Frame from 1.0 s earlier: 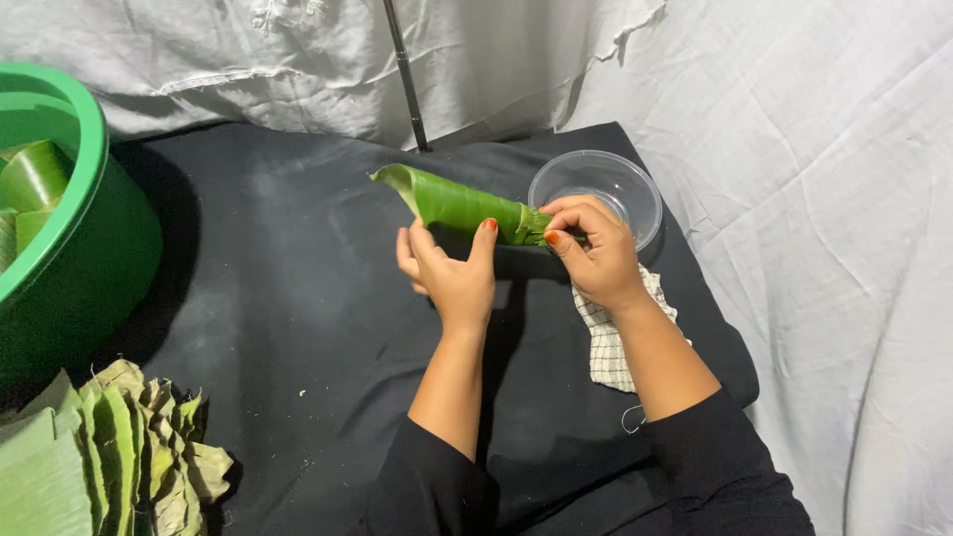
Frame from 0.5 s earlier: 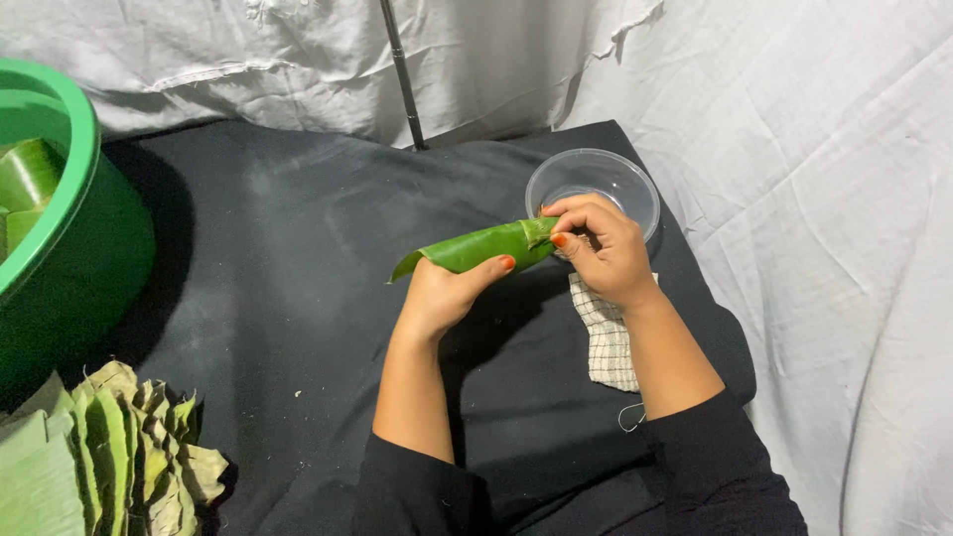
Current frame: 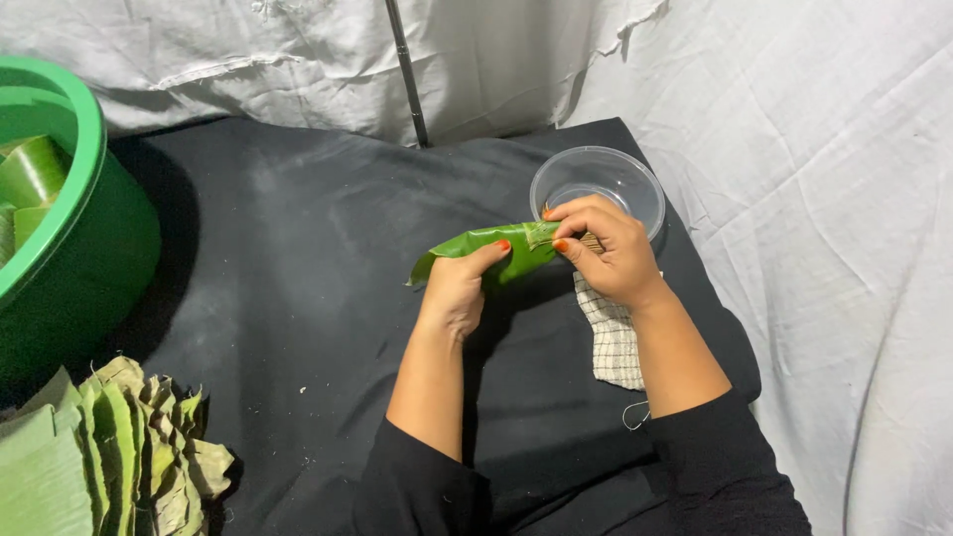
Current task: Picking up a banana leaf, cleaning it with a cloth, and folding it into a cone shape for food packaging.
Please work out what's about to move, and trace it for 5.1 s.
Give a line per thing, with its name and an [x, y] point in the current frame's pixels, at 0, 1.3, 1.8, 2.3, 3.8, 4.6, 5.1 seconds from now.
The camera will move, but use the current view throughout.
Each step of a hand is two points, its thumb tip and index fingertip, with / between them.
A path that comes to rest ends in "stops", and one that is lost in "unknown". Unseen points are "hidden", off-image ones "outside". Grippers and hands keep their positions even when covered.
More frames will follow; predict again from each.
green banana leaf cone: [491, 249] [477, 247] [478, 246] [484, 240] [518, 237] [516, 185] [457, 164]
left hand: [505, 250]/[500, 239] [518, 234]/[506, 231] [521, 239]/[510, 233] [510, 242]/[497, 232] [501, 230]/[508, 229] [469, 220]/[449, 210] [548, 248]/[517, 216]
right hand: [549, 237]/[555, 239] [539, 231]/[537, 231] [539, 231]/[536, 230] [544, 224]/[534, 231] [619, 190]/[604, 194] [641, 187]/[638, 189] [548, 249]/[561, 240]

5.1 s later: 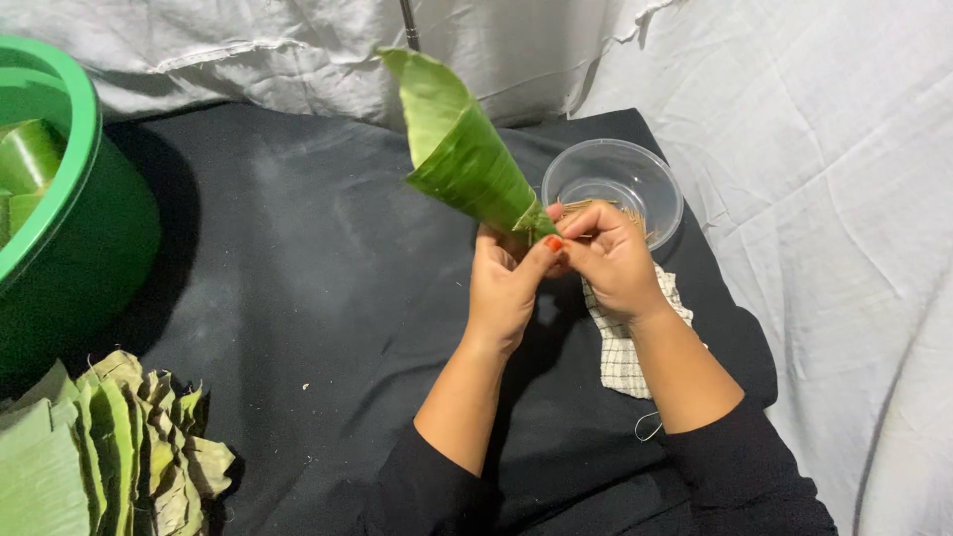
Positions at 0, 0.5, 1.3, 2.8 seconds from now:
green banana leaf cone: [466, 155] [588, 168] [622, 195] [79, 73]
left hand: [558, 243]/[526, 210] [578, 279]/[559, 224] [535, 251]/[557, 244] outside/[25, 142]
right hand: [557, 243]/[571, 235] [633, 211]/[595, 184] [763, 177]/[606, 144] outside

